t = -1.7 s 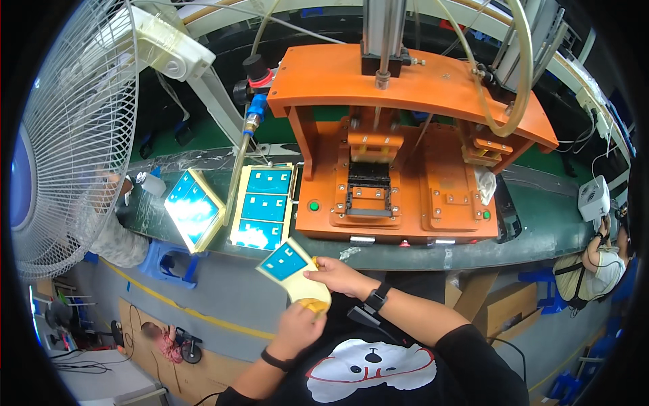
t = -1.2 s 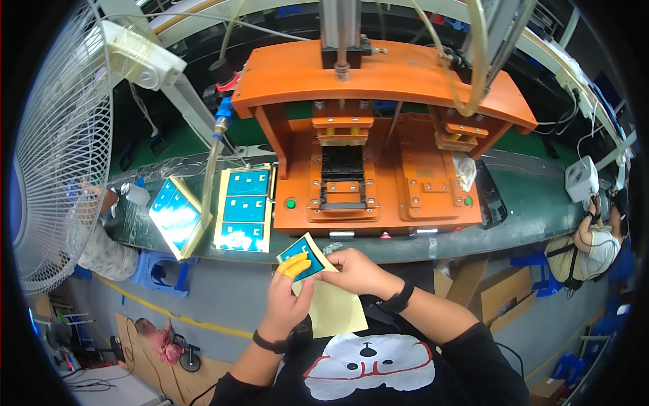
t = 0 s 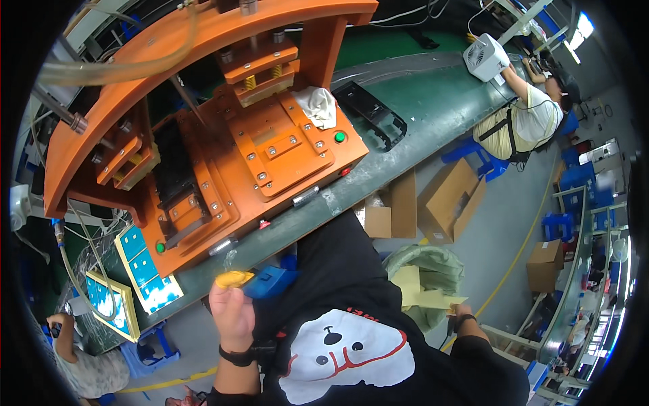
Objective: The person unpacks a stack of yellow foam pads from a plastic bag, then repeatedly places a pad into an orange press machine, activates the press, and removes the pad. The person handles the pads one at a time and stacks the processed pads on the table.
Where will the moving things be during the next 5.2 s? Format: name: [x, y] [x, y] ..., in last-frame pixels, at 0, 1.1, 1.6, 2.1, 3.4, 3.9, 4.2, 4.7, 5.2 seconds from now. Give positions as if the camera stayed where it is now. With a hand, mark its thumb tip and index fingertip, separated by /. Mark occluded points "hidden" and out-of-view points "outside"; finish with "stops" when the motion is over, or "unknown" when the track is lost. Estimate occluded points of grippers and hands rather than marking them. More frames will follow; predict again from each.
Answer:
blue adhesive film: [269, 282] [208, 280] [185, 184] [183, 170] [183, 176] [183, 176] [183, 176] hidden hidden
black plastic phone frame: [178, 188] [177, 199] [402, 168] [399, 119] hidden hidden hidden hidden hidden
black plastic phone frame: [372, 116] [372, 116] [372, 116] [372, 116] [367, 111] [390, 153] [295, 218] [184, 195] [186, 193]
left hand: [233, 291]/[234, 272] [182, 275]/[173, 258] [154, 167]/[155, 156] [160, 165]/[158, 154] [185, 236]/[169, 212] [275, 282]/[252, 247] [294, 296]/[294, 264] [187, 240]/[168, 201] [187, 245]/[174, 209]
right hand: [451, 297]/[450, 301] [207, 213]/[201, 207] [451, 175]/[443, 169] [435, 156]/[427, 152] [374, 140]/[387, 106] [411, 218]/[368, 178] [341, 270]/[285, 245] [304, 246]/[284, 238] [346, 226]/[331, 213]

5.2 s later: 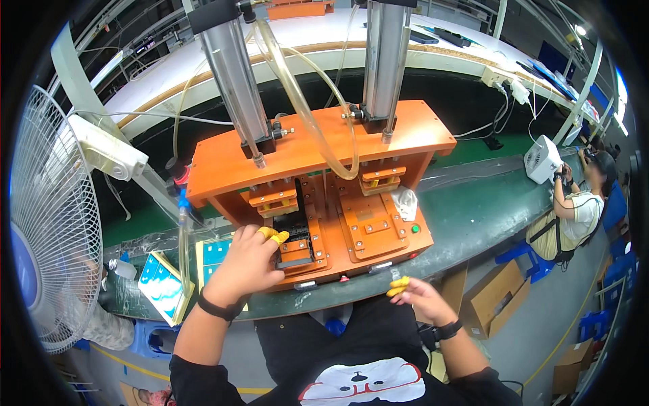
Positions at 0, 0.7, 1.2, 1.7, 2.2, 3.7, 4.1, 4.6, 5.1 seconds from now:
blue adhesive film: hidden hidden hidden hidden hidden hidden [446, 243] [429, 179] hidden
blue adhesive film: [218, 298] [218, 298] [218, 298] [218, 298] [226, 299] [283, 262] [279, 222] [281, 225] [296, 219]
black plastic phone frame: [293, 235] [293, 245] [293, 245] [293, 245] [293, 245] [374, 261] [457, 249] [442, 183] hidden
black plastic phone frame: hidden hidden [455, 188] [440, 214] stops
left hand: [279, 272]/[279, 243] [265, 291]/[253, 273] [265, 291]/[254, 273] [241, 301]/[233, 289] [248, 309]/[239, 299] [256, 236]/[258, 224] [257, 208]/[256, 198] [261, 208]/[260, 199] [261, 262]/[257, 242]
right hand: [402, 296]/[393, 284] [412, 171]/[410, 163] [479, 214]/[474, 210] [474, 232]/[472, 237] [323, 330]/[326, 324] [433, 269]/[426, 258] [491, 276]/[486, 268] [467, 205]/[459, 204] [408, 171]/[407, 166]

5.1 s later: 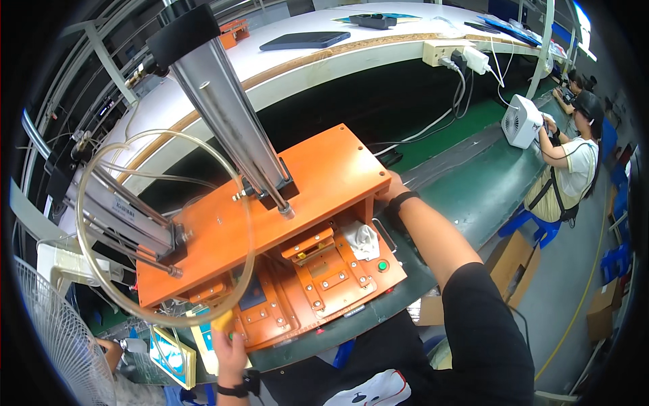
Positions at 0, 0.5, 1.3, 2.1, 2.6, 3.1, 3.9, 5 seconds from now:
blue adhesive film: [250, 292] [250, 292] hidden hidden hidden hidden hidden [408, 167]
blue adhesive film: [209, 339] [209, 339] [209, 339] [209, 339] [219, 348] [176, 365] [272, 396] [250, 289]
black plastic phone frame: hidden hidden [255, 324] [239, 303] [249, 313] [249, 313] [253, 317] [415, 170]
left hand: [235, 332]/[228, 313] [249, 345]/[236, 320] [215, 341]/[214, 326] [251, 342]/[236, 336] [246, 348]/[237, 342] [192, 333]/[190, 331] [258, 392]/[261, 382] [230, 275]/[224, 258]
right hand: [371, 185]/[369, 179] [393, 171]/[390, 166] [292, 360]/[289, 362] [264, 337]/[252, 317] [258, 368]/[244, 340] [263, 383]/[255, 371] [270, 338]/[270, 334] [429, 180]/[423, 180]

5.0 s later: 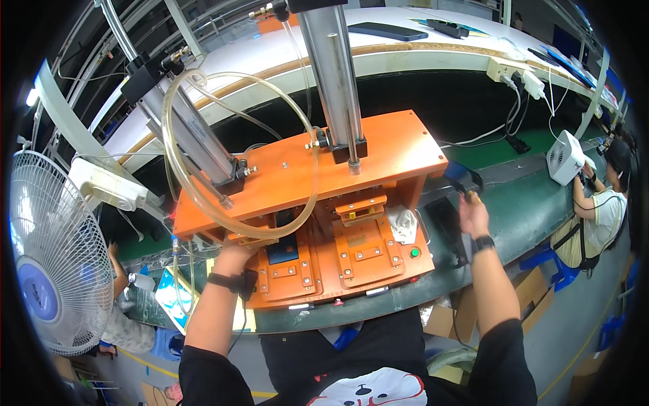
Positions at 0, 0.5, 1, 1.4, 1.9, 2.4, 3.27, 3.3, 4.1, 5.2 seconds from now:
yellow backing sheet: [244, 313] [244, 313] [244, 313] [244, 313] [244, 313] [244, 313] [244, 313] [244, 313] [238, 294] [357, 315]
blue adhesive film: [221, 274] [221, 274] [221, 274] [221, 274] [221, 274] [221, 274] [221, 274] [221, 274] [234, 274] [265, 334]
black plastic phone frame: [447, 231] [447, 231] [465, 242] [378, 286] [300, 275] [281, 277] [280, 267] [279, 268] [272, 266] [272, 266]
left hand: [268, 229]/[266, 211] [273, 232]/[269, 217] [277, 267]/[270, 236] [300, 320]/[289, 276] [296, 320]/[290, 282] [287, 316]/[280, 275] [290, 298]/[282, 259] [290, 298]/[280, 259] [247, 319]/[244, 318] [225, 339]/[228, 333]
right hand: [474, 191]/[468, 190] [427, 202]/[441, 187] [475, 269]/[467, 264] [411, 343]/[377, 308] [331, 301]/[302, 291] [307, 296]/[293, 291] [319, 332]/[323, 326] [314, 335]/[319, 328] [262, 344]/[257, 328] [384, 317]/[380, 313]

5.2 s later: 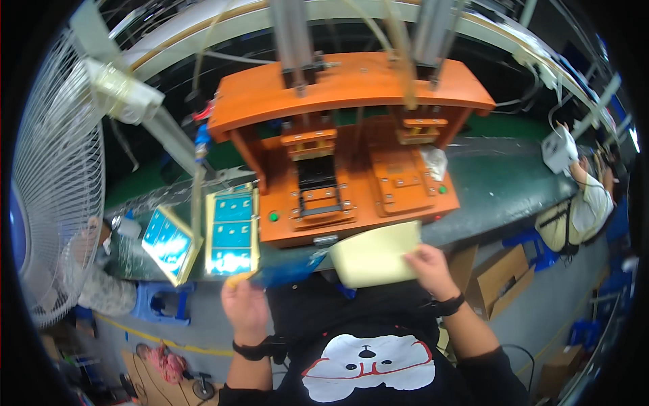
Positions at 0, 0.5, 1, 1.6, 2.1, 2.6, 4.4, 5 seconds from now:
yellow backing sheet: [376, 255] [469, 347] hidden hidden hidden hidden hidden hidden
blue adhesive film: [292, 270] [336, 284] [311, 259] [300, 209] [295, 192] [313, 182] hidden hidden
black plastic phone frame: [317, 187] [317, 187] [320, 168] [493, 179] hidden hidden hidden hidden
left hand: [240, 282]/[243, 273] [304, 281]/[306, 272] [294, 258]/[294, 242] [285, 175]/[282, 163] [280, 163]/[276, 152] [292, 162]/[288, 149] [279, 205]/[280, 188] [281, 232]/[274, 215]
right hand: [405, 256]/[400, 253] [481, 342]/[479, 341] [320, 225]/[321, 214] [525, 203]/[518, 199] [447, 132]/[448, 136] [432, 129]/[434, 121] [320, 228]/[312, 200] [333, 305]/[330, 292]

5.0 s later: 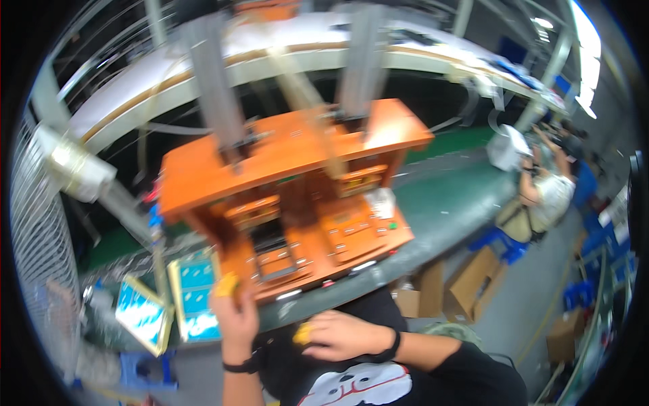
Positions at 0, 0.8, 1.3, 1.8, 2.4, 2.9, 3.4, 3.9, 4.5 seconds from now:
blue adhesive film: hidden hidden hidden hidden hidden [405, 222] [426, 205] hidden hidden
blue adhesive film: [202, 326] [202, 326] [207, 326] [136, 342] [267, 308] [260, 260] [236, 229] [249, 227] [272, 229]
black plastic phone frame: [273, 250] [273, 250] [273, 250] [273, 250] [268, 238] [419, 223] [433, 211] hidden hidden
left hand: [245, 294]/[235, 279] [234, 335]/[218, 323] [222, 327]/[218, 326] [118, 334]/[117, 329] [232, 295]/[235, 287] [241, 233]/[239, 221] [220, 210]/[217, 198] [243, 217]/[236, 205] [202, 337]/[186, 337]
right hand: [309, 354]/[304, 342] [281, 350]/[272, 333] [257, 346]/[246, 334] [253, 351]/[241, 337] [285, 277]/[289, 273] [470, 223]/[463, 216] [456, 237]/[451, 236] [393, 173]/[391, 175] [443, 221]/[437, 218]

